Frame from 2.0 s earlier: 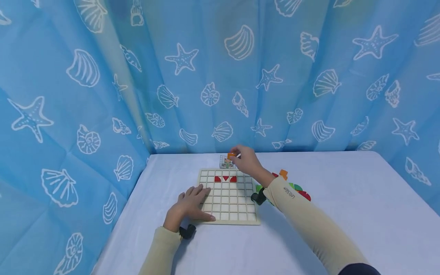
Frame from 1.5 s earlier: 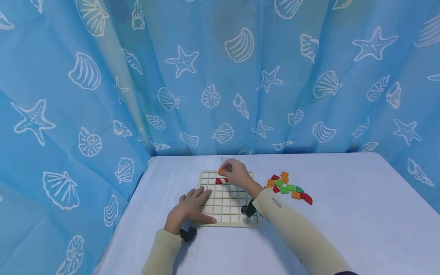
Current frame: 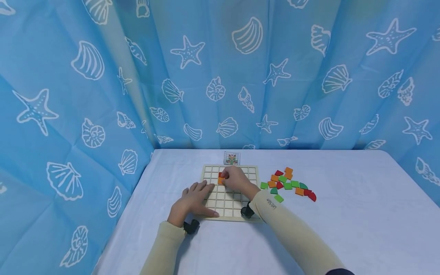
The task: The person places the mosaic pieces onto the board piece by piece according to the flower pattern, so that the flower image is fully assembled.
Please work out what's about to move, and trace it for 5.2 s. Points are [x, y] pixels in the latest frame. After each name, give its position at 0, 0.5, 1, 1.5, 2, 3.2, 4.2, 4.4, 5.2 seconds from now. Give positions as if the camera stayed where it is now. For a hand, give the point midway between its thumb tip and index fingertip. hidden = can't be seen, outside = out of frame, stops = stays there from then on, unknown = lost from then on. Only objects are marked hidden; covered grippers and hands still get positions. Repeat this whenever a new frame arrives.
right hand: [225, 178] [225, 180] [225, 180] [225, 179] [233, 177] [263, 174] [283, 179] [292, 181] [296, 190]

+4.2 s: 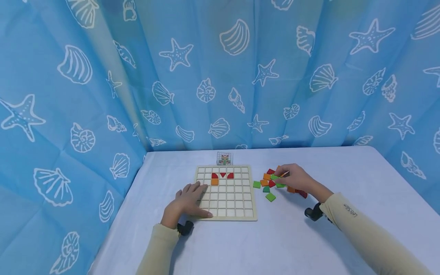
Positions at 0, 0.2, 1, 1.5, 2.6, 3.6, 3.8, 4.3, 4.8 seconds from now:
orange square tile: [291, 189] [291, 189] [291, 189] [289, 189] [281, 176] [263, 160] [260, 159] [246, 161] [237, 166]
right hand: [275, 177] [284, 179] [288, 188] [286, 188] [279, 178] [262, 160] [259, 158] [246, 160] [238, 164]

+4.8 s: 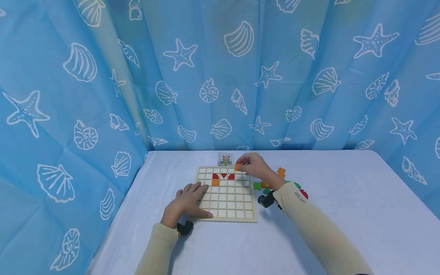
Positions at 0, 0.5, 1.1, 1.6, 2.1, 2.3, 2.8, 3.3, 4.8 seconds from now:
orange square tile: [239, 167] [231, 171] [226, 177] [224, 179] stops
right hand: [239, 165] [233, 168] [229, 174] [227, 177] [226, 178] [226, 179] [226, 180] [228, 178] [263, 172]

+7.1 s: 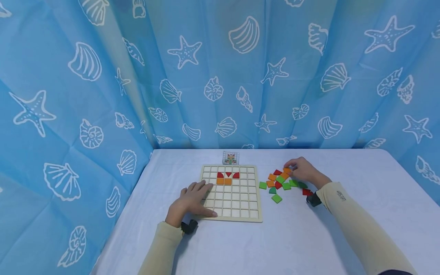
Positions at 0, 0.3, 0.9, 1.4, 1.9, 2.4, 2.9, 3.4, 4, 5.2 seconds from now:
orange square tile: [287, 170] [288, 170] [292, 168] [299, 161] [301, 155] [292, 153] [284, 149] [273, 153] [252, 161] [236, 178]
right hand: [287, 170] [287, 169] [290, 167] [297, 161] [297, 154] [289, 151] [283, 148] [273, 151] [254, 159] [239, 175]

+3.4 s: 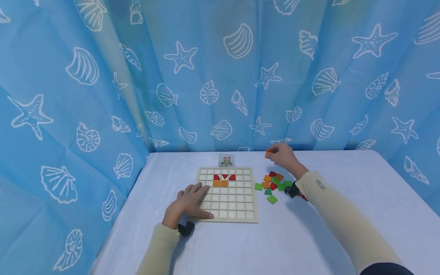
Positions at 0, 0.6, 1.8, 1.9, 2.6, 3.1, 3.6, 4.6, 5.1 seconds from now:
orange square tile: [268, 154] [248, 163] [232, 179] [232, 179] [231, 182] stops
right hand: [268, 152] [249, 161] [235, 177] [235, 177] [234, 178] [235, 180] [235, 181] [235, 181] [237, 172]

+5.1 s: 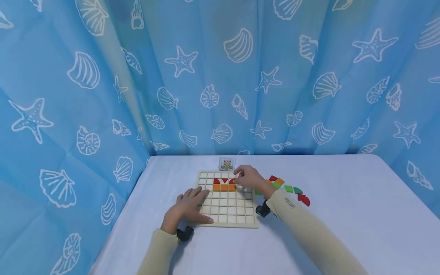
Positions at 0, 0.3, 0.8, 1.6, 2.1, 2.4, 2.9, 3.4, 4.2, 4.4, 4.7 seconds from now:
orange square tile: [280, 181] [280, 181] [280, 181] [280, 181] [280, 181] [280, 180] [283, 178] [285, 176] [285, 175] [285, 174] [285, 168]
right hand: [237, 175] [244, 169] [258, 169] [275, 174] [280, 176] [280, 176] [282, 175] [284, 175] [283, 175] [284, 174] [283, 168]

